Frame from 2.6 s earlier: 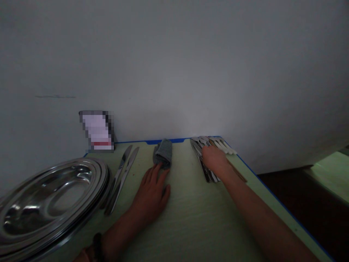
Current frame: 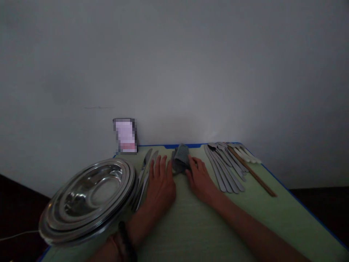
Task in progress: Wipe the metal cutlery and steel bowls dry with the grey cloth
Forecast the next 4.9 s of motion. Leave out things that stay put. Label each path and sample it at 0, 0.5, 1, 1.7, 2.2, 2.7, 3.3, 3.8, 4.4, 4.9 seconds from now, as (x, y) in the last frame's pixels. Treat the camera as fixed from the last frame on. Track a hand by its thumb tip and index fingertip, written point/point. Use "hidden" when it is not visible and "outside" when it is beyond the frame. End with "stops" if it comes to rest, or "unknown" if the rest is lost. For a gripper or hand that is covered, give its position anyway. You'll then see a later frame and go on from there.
grey cloth: (181, 158) (183, 158) (195, 165) (189, 159) (188, 168) (183, 170) (193, 165) (192, 166) (196, 165) (196, 164)
steel table knife: (148, 177) (166, 179) (164, 181) (186, 165) (187, 167) (185, 167) (183, 170) (186, 171) (192, 176) (192, 170)
left hand: (169, 178)/(170, 164) (160, 184)/(166, 179) (163, 192)/(162, 187) (184, 174)/(185, 180) (184, 176)/(185, 188) (183, 174)/(185, 186) (183, 174)/(185, 185) (186, 179)/(188, 190) (189, 186)/(189, 173) (187, 182)/(187, 170)
right hand: (188, 171)/(186, 156) (194, 169)/(193, 165) (208, 160)/(209, 155) (197, 166)/(191, 163) (197, 165)/(193, 162) (192, 163)/(187, 164) (202, 156)/(196, 159) (196, 166)/(195, 163) (203, 155)/(196, 153) (202, 158)/(198, 160)

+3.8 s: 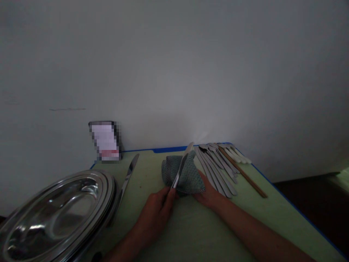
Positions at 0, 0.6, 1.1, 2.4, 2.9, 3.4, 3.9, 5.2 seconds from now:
grey cloth: (183, 173) (188, 170) (188, 170) (203, 151) (183, 168) (184, 167) (188, 168) (186, 170)
steel table knife: (176, 180) (183, 186) (182, 178) (193, 183) (178, 174) (183, 179) (185, 183) (183, 187)
left hand: (176, 190)/(178, 202) (179, 198)/(179, 182) (177, 193)/(177, 178) (186, 208)/(187, 207) (179, 192)/(180, 191) (181, 194)/(183, 191) (182, 196)/(183, 213) (182, 196)/(179, 212)
right hand: (187, 174)/(186, 170) (194, 160)/(186, 158) (193, 163)/(188, 166) (213, 142)/(203, 149) (193, 151)/(181, 154) (186, 161)/(184, 160) (189, 165)/(185, 165) (183, 169)/(180, 172)

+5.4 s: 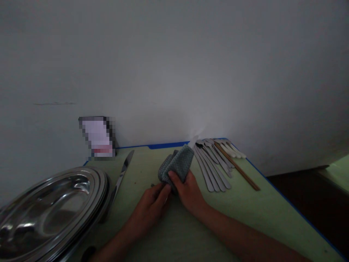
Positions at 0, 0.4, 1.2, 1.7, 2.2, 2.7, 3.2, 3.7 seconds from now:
grey cloth: (176, 167) (177, 167) (207, 145) (184, 163) (193, 157) (186, 165) (180, 174) (201, 150)
steel table knife: (172, 178) (174, 180) (186, 181) (178, 180) (182, 182) (187, 178) (176, 185) (185, 182)
left hand: (173, 185)/(171, 201) (176, 188)/(175, 201) (179, 201)/(172, 217) (177, 195)/(172, 209) (179, 202)/(173, 217) (179, 200)/(170, 216) (176, 195)/(170, 213) (180, 201)/(175, 217)
right hand: (171, 170)/(172, 167) (176, 166)/(172, 166) (211, 139)/(202, 144) (185, 158)/(178, 168) (196, 150)/(188, 162) unknown

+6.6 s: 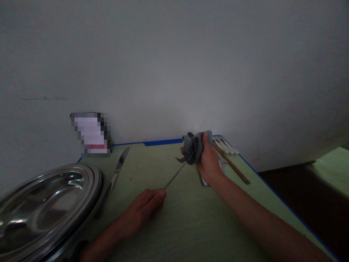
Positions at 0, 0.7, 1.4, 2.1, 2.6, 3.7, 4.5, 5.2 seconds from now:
grey cloth: (195, 146) (196, 142) (169, 163) (170, 166) (176, 162) (180, 161) (168, 169) (167, 170)
steel table knife: (173, 179) (169, 175) (163, 174) (167, 183) (172, 184) (175, 185) (168, 178) (166, 178)
left hand: (166, 189)/(156, 211) (161, 183)/(161, 212) (165, 182)/(168, 194) (168, 190)/(160, 210) (173, 201)/(165, 215) (174, 205)/(171, 220) (168, 190)/(162, 208) (167, 185)/(162, 199)
right hand: (204, 133)/(194, 138) (204, 141)/(203, 136) (184, 156)/(178, 156) (178, 158)/(174, 159) (179, 155)/(179, 155) (187, 151)/(181, 153) (162, 174)/(166, 166) (167, 167)/(164, 174)

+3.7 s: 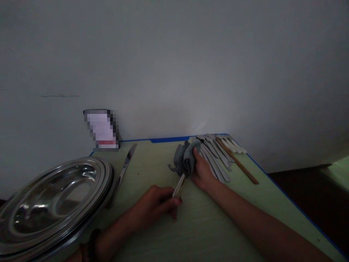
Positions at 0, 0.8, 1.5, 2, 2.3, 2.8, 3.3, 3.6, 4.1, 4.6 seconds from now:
grey cloth: (186, 157) (175, 164) (174, 165) (194, 150) (183, 150) (180, 149) (178, 152) (176, 153) (184, 158) (181, 160)
steel table knife: (182, 180) (175, 173) (172, 173) (183, 177) (174, 169) (172, 169) (170, 168) (171, 170) (175, 174) (176, 176)
left hand: (180, 199)/(177, 213) (174, 185)/(168, 202) (173, 180)/(168, 193) (177, 203)/(166, 216) (170, 183)/(175, 185) (169, 176)/(172, 185) (169, 175)/(170, 185) (170, 176)/(171, 186) (176, 187)/(175, 188) (174, 190)/(172, 191)
right hand: (193, 148)/(187, 150) (169, 168)/(173, 162) (174, 162)/(171, 169) (195, 144)/(194, 144) (178, 155)/(181, 146) (190, 142)/(181, 142) (186, 143)/(179, 143) (180, 148)/(177, 146) (189, 144)/(182, 153) (186, 143)/(177, 147)

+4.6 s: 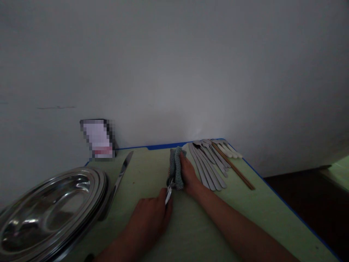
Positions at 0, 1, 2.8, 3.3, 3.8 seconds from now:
left hand: (170, 199)/(168, 200) (168, 206)/(167, 203) (169, 213)/(165, 217) stops
right hand: (181, 151)/(173, 155) (184, 151)/(175, 155) (191, 151)/(181, 155) (186, 152)/(176, 158) (182, 154)/(177, 166)

